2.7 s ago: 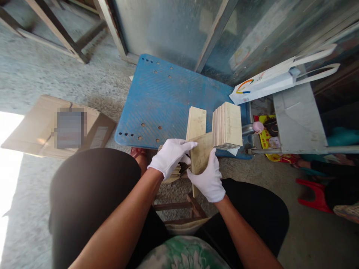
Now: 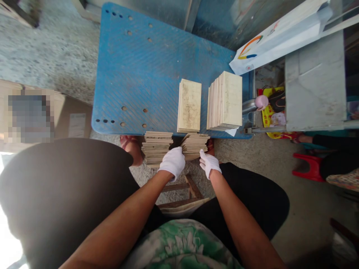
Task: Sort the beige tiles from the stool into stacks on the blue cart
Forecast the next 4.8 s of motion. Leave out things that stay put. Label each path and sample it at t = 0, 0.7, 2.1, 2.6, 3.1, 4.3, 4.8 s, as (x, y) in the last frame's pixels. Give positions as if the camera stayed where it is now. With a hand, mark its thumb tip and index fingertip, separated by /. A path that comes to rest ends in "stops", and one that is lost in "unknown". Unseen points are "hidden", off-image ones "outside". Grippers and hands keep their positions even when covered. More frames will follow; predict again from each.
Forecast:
beige tile: (191, 154) (193, 161) (204, 177) (207, 149) (198, 107) (191, 104) (191, 104)
right hand: (200, 150)/(200, 154) (200, 160)/(201, 161) (233, 160)/(180, 162) (206, 135)/(191, 134) (182, 100)/(207, 96) (205, 113)/(206, 116) unknown

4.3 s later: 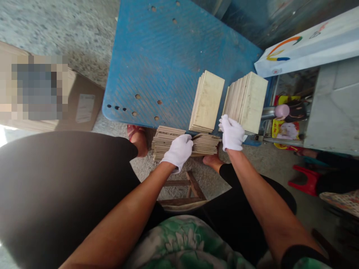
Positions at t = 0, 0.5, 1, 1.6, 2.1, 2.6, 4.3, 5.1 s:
beige tile: hidden (205, 152) (203, 157) (202, 165) (203, 174) (240, 206) (216, 109) (207, 103)
left hand: (191, 142)/(193, 140) (193, 152)/(193, 150) (193, 158)/(192, 157) (196, 172)/(194, 168) unknown

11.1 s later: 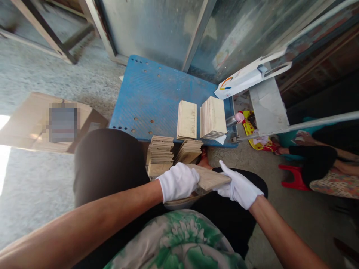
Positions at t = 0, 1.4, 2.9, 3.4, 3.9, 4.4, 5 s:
beige tile: (206, 178) (188, 129) (188, 119) stops
left hand: (197, 183)/(193, 180) (179, 115)/(181, 123) (182, 146)/(177, 146) (181, 152)/(176, 151) (185, 158)/(190, 148) stops
right hand: (220, 163)/(214, 175) (180, 130)/(193, 118) (193, 107)/(201, 107) (209, 111)/(208, 114) unknown

